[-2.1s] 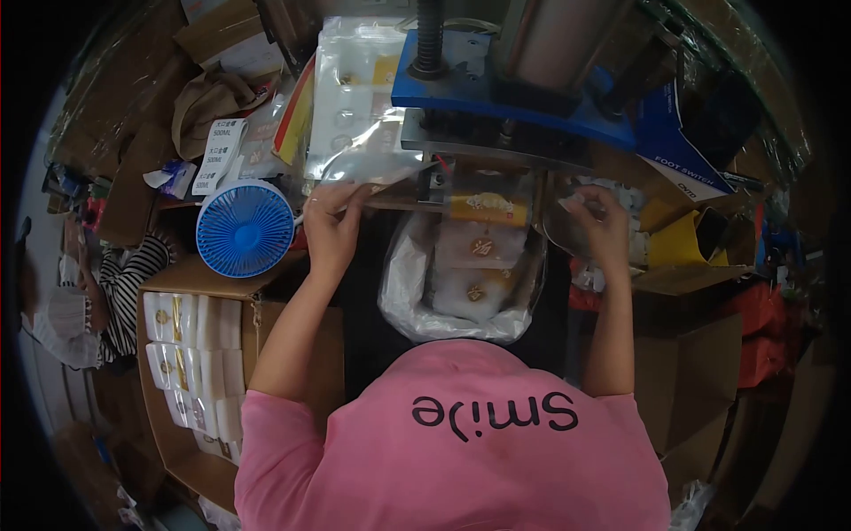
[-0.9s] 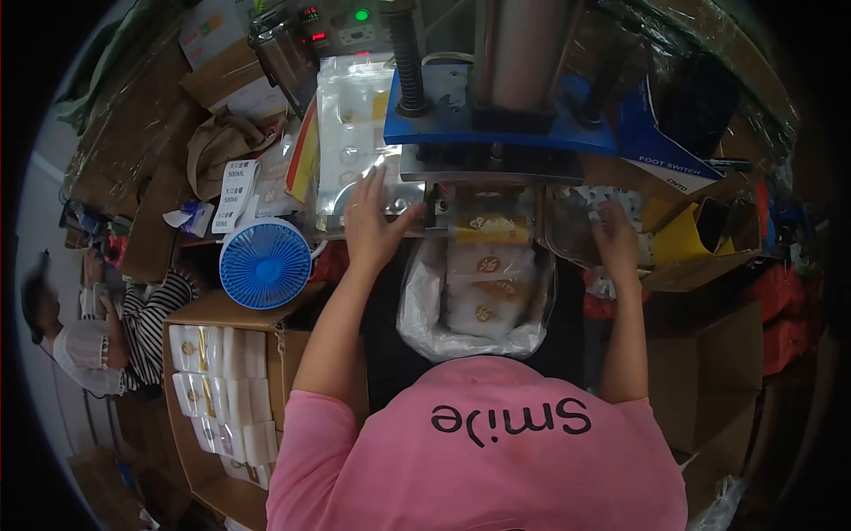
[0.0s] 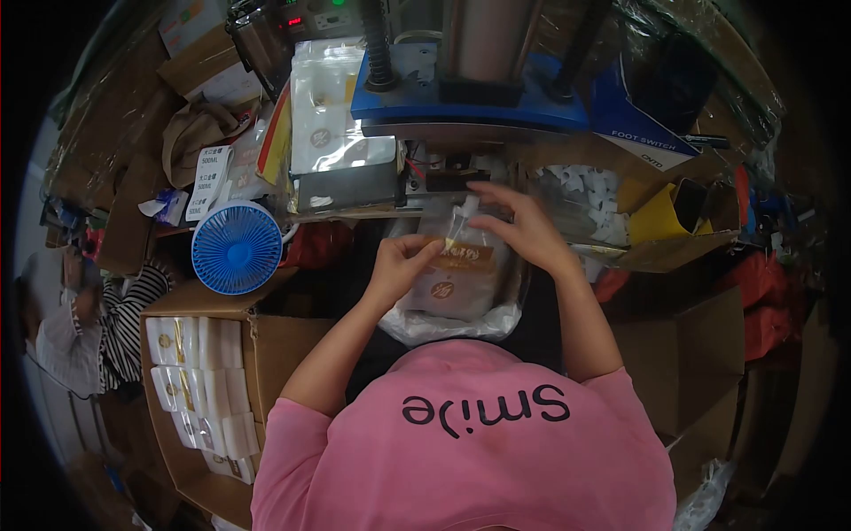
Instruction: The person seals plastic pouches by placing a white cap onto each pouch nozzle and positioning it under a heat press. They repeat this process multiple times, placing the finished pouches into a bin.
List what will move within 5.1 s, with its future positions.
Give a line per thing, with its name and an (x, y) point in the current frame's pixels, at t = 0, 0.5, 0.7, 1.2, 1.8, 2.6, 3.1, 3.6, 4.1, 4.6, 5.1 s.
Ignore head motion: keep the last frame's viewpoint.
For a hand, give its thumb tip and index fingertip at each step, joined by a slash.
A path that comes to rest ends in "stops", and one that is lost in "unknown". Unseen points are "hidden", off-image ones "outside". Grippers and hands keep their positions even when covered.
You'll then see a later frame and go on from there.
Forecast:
clear pouch with gold band: (455, 258) (447, 208) (454, 212) (454, 212) hidden hidden hidden hidden hidden hidden hidden
clear pouch with gold band: (343, 141) (343, 141) (333, 142) (399, 208) (463, 239) (458, 254) (462, 226) (468, 220) (468, 220) hidden hidden
clear pouch with gold band: hidden hidden hidden hidden hidden hidden (334, 141) (335, 138) (349, 179) (443, 234) (457, 248)
white spout cap: hidden hidden hidden (528, 189) (503, 202) (479, 207) (457, 173) hidden hidden hidden hidden
white spout cap: hidden hidden hidden hidden hidden hidden hidden hidden hidden (549, 190) (462, 192)
left hand: (442, 245)/(442, 248) (439, 201)/(438, 206) (368, 168)/(347, 148) (390, 225)/(393, 224) (454, 241)/(454, 241) (453, 245)/(455, 245) (442, 199)/(448, 209) (350, 141)/(334, 122) (372, 219)/(360, 184) (421, 238)/(422, 236) (442, 237)/(443, 242)
right hand: (476, 218)/(474, 194) (567, 189)/(574, 177) (572, 190)/(577, 183) (533, 194)/(537, 179) (506, 205)/(506, 191) (482, 218)/(478, 203) (438, 285)/(440, 258) (495, 308)/(489, 297) (558, 183)/(564, 167) (551, 196)/(549, 184) (484, 210)/(480, 188)

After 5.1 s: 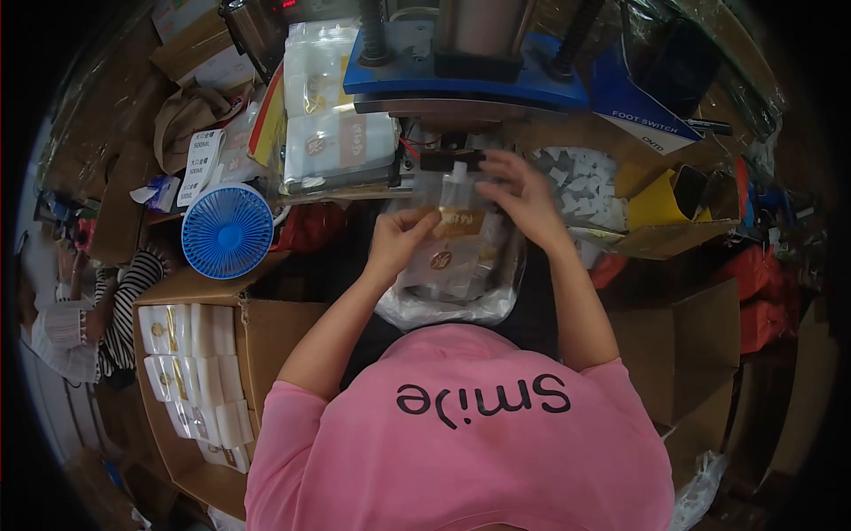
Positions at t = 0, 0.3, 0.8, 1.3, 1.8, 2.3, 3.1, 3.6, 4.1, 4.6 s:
clear pouch with gold band: (452, 228) (460, 200) (458, 200) hidden hidden hidden hidden hidden hidden hidden
clear pouch with gold band: (339, 143) (339, 143) (343, 164) (438, 242) (466, 201) (458, 198) hidden hidden hidden hidden
clear pouch with gold band: hidden hidden hidden (335, 140) (335, 140) (339, 158) (461, 202) (457, 191) stops
clear pouch with gold band: hidden hidden hidden hidden hidden hidden (337, 141) (336, 143) (408, 190) (446, 236)
white spout cap: (457, 171) (452, 148) hidden hidden hidden hidden hidden hidden hidden hidden
white spout cap: hidden hidden (552, 168) (455, 207) (456, 148) hidden hidden hidden hidden hidden
white spout cap: hidden hidden hidden hidden hidden (551, 173) (457, 143) hidden hidden hidden
white spout cap: hidden hidden hidden hidden hidden hidden hidden hidden (539, 180) (459, 205)
left hand: (437, 217)/(437, 223) (442, 177)/(445, 186) (351, 197)/(347, 179) (429, 246)/(432, 243) (447, 171)/(452, 182) (342, 193)/(342, 183) (438, 182)/(443, 189) (372, 173)/(351, 143) (384, 209)/(386, 207) (434, 242)/(430, 243)
right hand: (480, 190)/(476, 167) (558, 177)/(563, 166) (547, 174)/(552, 164) (452, 216)/(456, 200) (567, 203)/(576, 191) (547, 183)/(548, 169) (549, 168)/(559, 156) (550, 178)/(562, 172) (542, 189)/(544, 174) (465, 214)/(461, 195)

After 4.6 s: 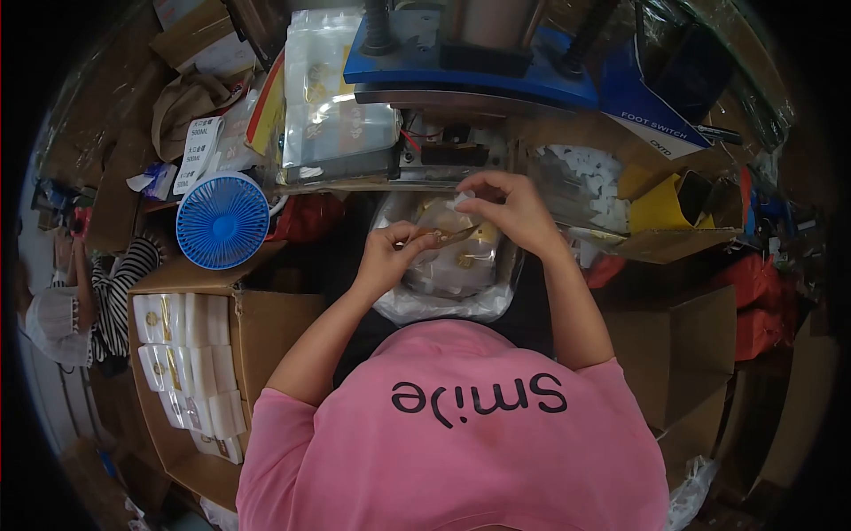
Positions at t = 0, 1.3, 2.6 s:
clear pouch with gold band: (445, 232) (458, 205) (458, 205)
clear pouch with gold band: (339, 133) (412, 183) (460, 195)
clear pouch with gold band: hidden (338, 126) (336, 144)
white spout cap: (460, 200) (456, 154) hidden
left hand: (432, 237)/(428, 238) (385, 207)/(383, 200) (341, 183)/(340, 168)
right hand: (465, 210)/(461, 190) (548, 177)/(553, 161) (548, 174)/(552, 164)

